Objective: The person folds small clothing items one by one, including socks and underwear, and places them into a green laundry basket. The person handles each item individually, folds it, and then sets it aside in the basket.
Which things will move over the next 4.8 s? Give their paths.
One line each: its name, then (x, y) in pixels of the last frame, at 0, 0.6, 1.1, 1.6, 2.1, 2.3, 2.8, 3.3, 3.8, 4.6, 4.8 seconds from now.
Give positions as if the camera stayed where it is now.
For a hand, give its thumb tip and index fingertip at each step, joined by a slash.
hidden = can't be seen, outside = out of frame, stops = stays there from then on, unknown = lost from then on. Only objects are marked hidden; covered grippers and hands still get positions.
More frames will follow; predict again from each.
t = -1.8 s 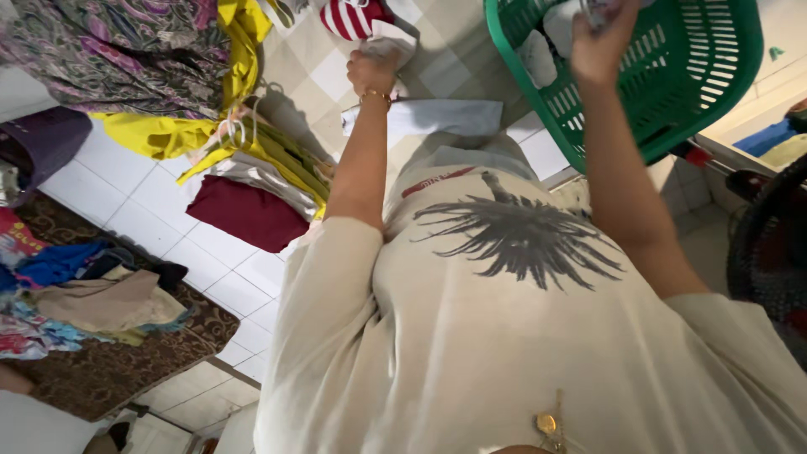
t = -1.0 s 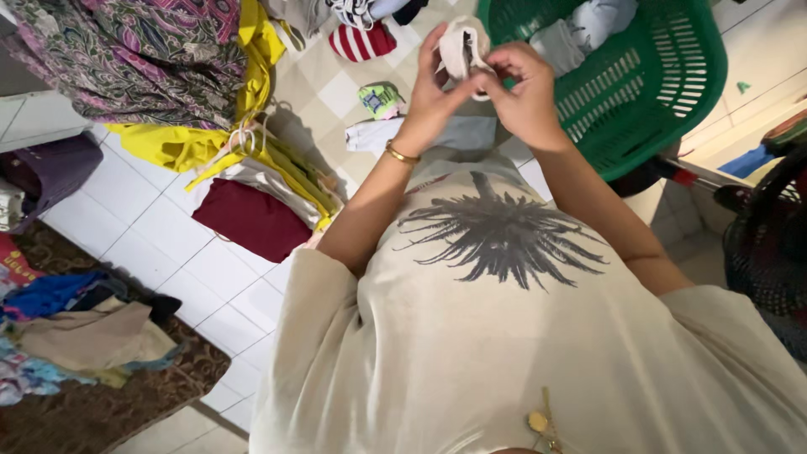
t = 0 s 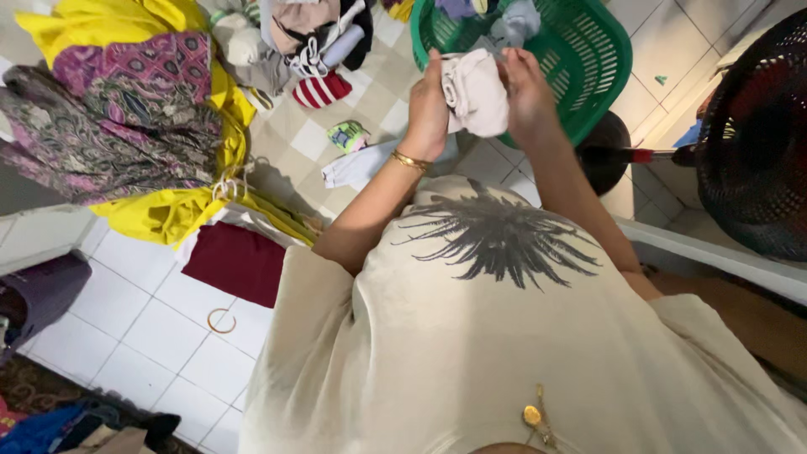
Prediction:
white Adidas sock pair: (477, 92) (498, 65) outside outside outside outside outside (630, 5) outside outside outside
left hand: (434, 54)/(467, 65) (439, 43)/(487, 42) outside outside outside outside outside outside outside outside outside
right hand: (515, 50)/(504, 44) (540, 65)/(530, 46) (603, 22)/outside outside outside outside outside outside outside outside outside

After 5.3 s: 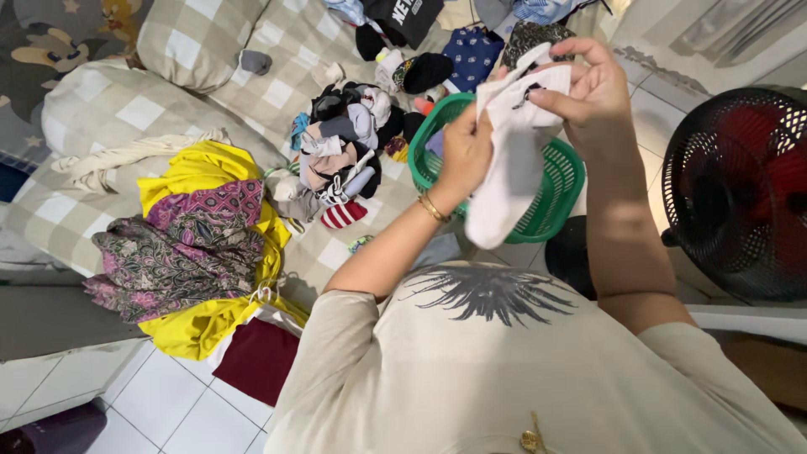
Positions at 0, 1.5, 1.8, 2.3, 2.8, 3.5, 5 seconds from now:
white Adidas sock pair: (514, 145) (473, 106) (475, 116) (452, 104) (471, 131) (468, 111) (489, 175)
left hand: (498, 109)/(505, 84) (463, 74)/(471, 66) (468, 65)/(473, 56) (462, 62)/(473, 46) (488, 93)/(497, 86) (453, 61)/(449, 51) (477, 170)/(480, 164)
right hand: (538, 97)/(558, 50) (502, 158)/(487, 129) (498, 137)/(495, 128) (478, 137)/(472, 129) (477, 178)/(468, 146) (488, 159)/(481, 147) (502, 172)/(511, 160)

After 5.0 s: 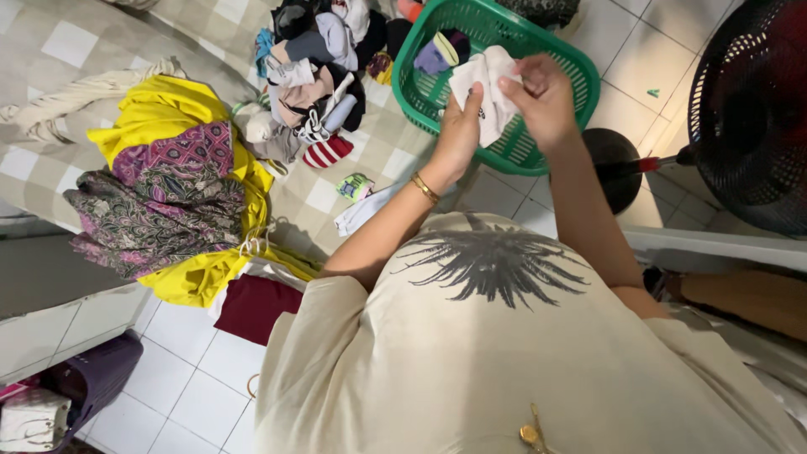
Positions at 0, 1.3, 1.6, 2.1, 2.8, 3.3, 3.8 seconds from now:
white Adidas sock pair: (487, 91) (481, 84) (479, 121) (498, 99) (484, 93) (450, 85) (477, 106)
left hand: (472, 86)/(476, 75) (468, 103)/(464, 94) (514, 164)/(514, 152) (473, 103)/(470, 100) (470, 97)/(465, 79) (412, 76)/(415, 57) (442, 110)/(450, 102)
right hand: (502, 87)/(513, 69) (488, 102)/(501, 64) (481, 101)/(492, 72) (511, 78)/(505, 77) (517, 88)/(512, 62) (514, 127)/(516, 117) (517, 101)/(538, 81)

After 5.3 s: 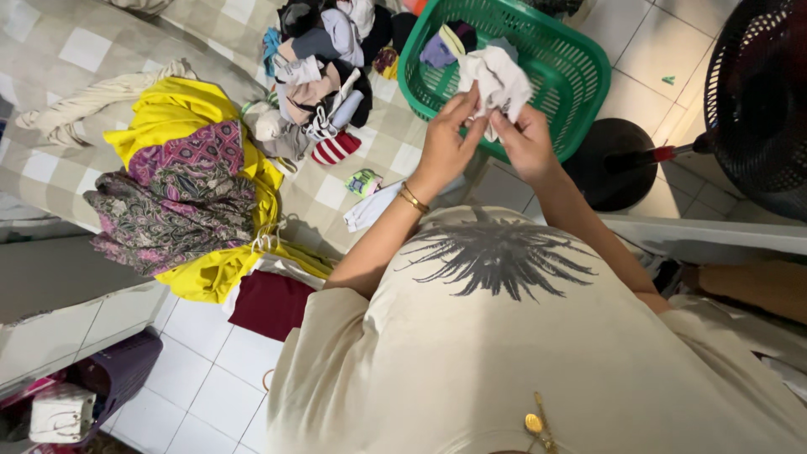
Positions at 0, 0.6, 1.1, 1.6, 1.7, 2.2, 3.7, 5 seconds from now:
white Adidas sock pair: (494, 86) (504, 93) (481, 131) (481, 121) (473, 119) (458, 117) (459, 164) (468, 152)
green patterned socks: (363, 183) (363, 183) (363, 183) (363, 183) (363, 183) (363, 183) (354, 211) hidden
red and white striped socks: (335, 148) (335, 148) (335, 148) (335, 148) (335, 148) (335, 148) (335, 148) (320, 173)
left hand: (484, 118)/(485, 91) (458, 118)/(469, 107) (436, 114)/(453, 111) (473, 138)/(452, 101) (477, 138)/(449, 104) (452, 123)/(439, 104) (355, 209)/(341, 216) (349, 168)/(334, 181)
right hand: (494, 114)/(484, 113) (512, 103)/(504, 89) (503, 116)/(475, 114) (500, 113)/(487, 101) (500, 111)/(504, 93) (492, 123)/(503, 102) (464, 157)/(471, 149) unknown

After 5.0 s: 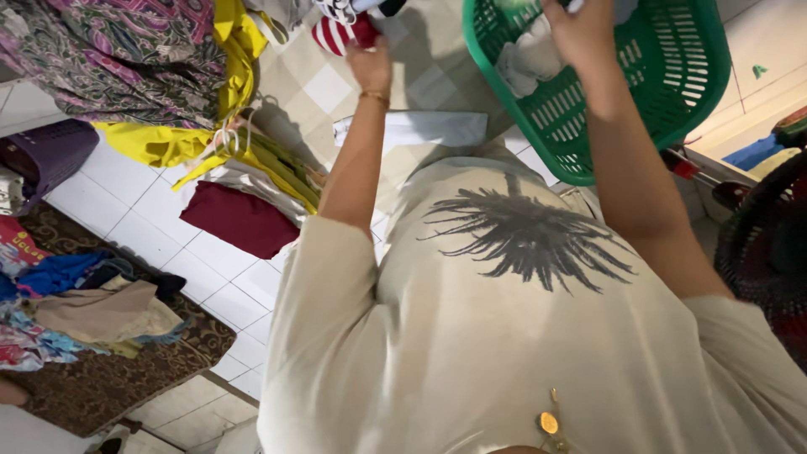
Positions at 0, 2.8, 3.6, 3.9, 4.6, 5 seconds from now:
red and white striped socks: (343, 33) outside (502, 6) stops
pink and orange socks: hidden outside outside outside (548, 17) (548, 17)
black and grey folded socks: hidden hidden hidden outside outside (612, 21)
left hand: (381, 29)/(354, 36) (511, 4)/outside (519, 15)/outside outside unknown

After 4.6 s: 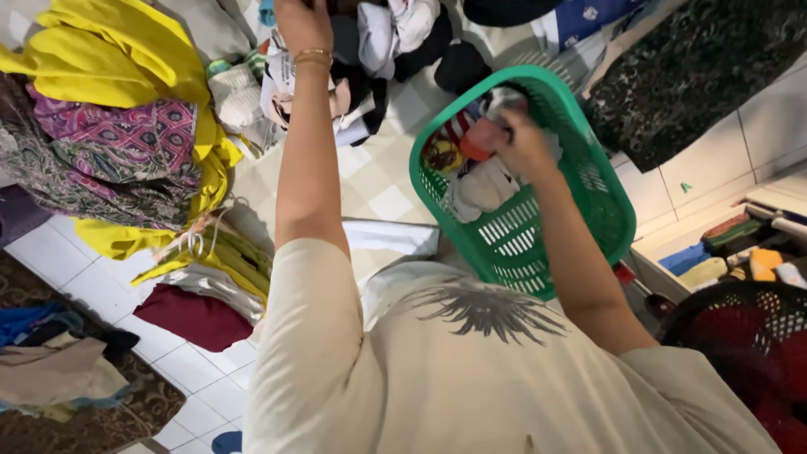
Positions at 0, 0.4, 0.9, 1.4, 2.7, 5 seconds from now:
grey and white rolled socks: (504, 105) (521, 132) stops
black and grey folded socks: (453, 114) (539, 184) (593, 239) (577, 281) stops
white socks with grey emblem: (280, 76) (280, 76) (280, 76) (272, 117) (491, 240) (534, 188)
right hand: (492, 141)/(502, 104) (525, 199)/(531, 182) (557, 241)/(599, 240) (525, 243)/(534, 234) (507, 323)/(505, 313) (474, 252)/(480, 242)

